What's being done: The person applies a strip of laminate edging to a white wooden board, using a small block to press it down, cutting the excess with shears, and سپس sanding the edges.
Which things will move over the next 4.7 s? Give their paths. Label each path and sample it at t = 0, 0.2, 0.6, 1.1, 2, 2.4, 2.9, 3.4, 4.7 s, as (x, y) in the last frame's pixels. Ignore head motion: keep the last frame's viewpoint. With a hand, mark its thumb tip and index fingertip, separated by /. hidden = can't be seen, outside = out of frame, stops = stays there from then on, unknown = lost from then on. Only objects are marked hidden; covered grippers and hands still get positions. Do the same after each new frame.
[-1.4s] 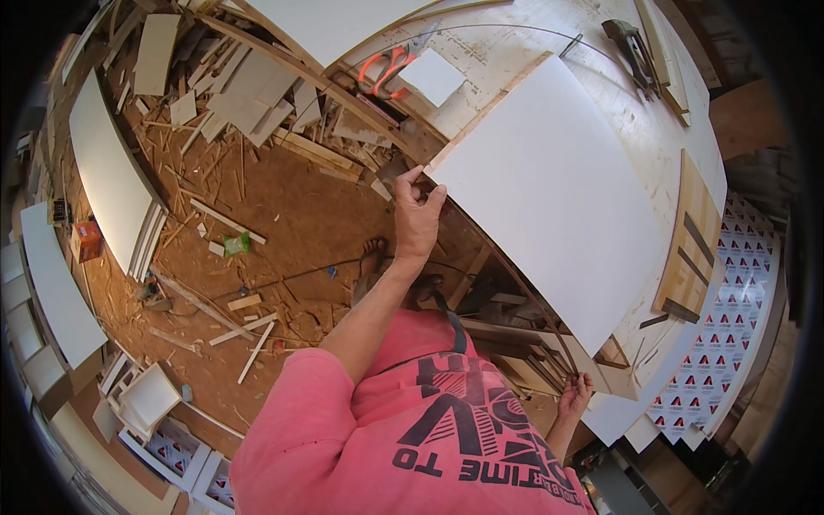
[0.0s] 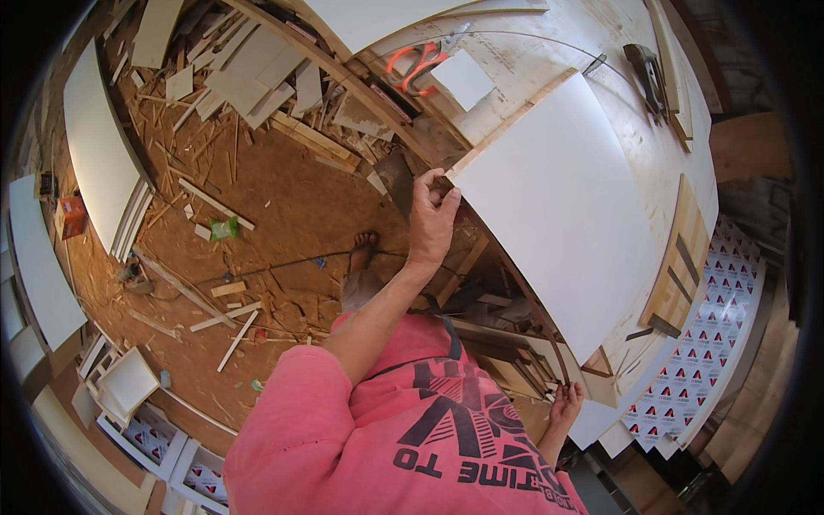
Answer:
dark brown laminate edging strip: (524, 286) (522, 285) (520, 282) (520, 286) (526, 298) (535, 306) (541, 315) (540, 315) (518, 284)
left hand: (457, 191)/(441, 171) (457, 191)/(439, 173) (455, 193)/(441, 176) (446, 188)/(428, 173) (474, 220)/(465, 218) (470, 213)/(462, 211) (466, 211)/(461, 210) (465, 208)/(460, 207) (439, 183)/(434, 170)
right hand: (572, 387)/(576, 383) (573, 388)/(576, 384) (573, 386)/(577, 384) (569, 379)/(574, 377) (566, 371)/(570, 369) (569, 367)/(574, 365) (571, 366)/(574, 364) (571, 365)/(575, 363) (571, 358)/(569, 351)

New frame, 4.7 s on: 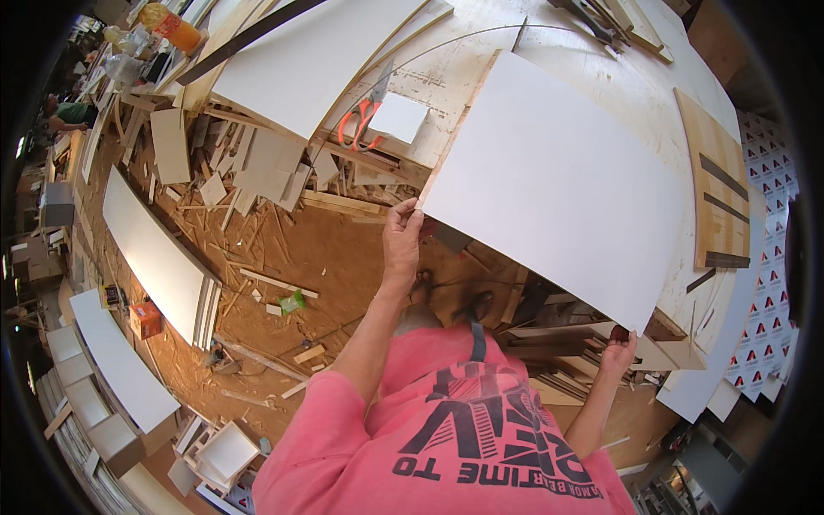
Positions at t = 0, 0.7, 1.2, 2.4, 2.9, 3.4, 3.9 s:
small white block: (398, 117) (398, 117) (398, 117) (570, 334) (633, 344) (536, 300) (521, 296)
left hand: (420, 211)/(416, 201) (426, 220)/(422, 213) (405, 137)/(388, 119) (585, 342)/(591, 332) (580, 210)/(598, 192) (588, 217)/(602, 193) (547, 214)/(572, 203)
right hand: (634, 331)/(631, 325) (635, 336)/(638, 334) (628, 369)/(631, 368) (593, 360)/(597, 346) (628, 345)/(625, 339) (557, 303)/(559, 302) (529, 297)/(536, 298)

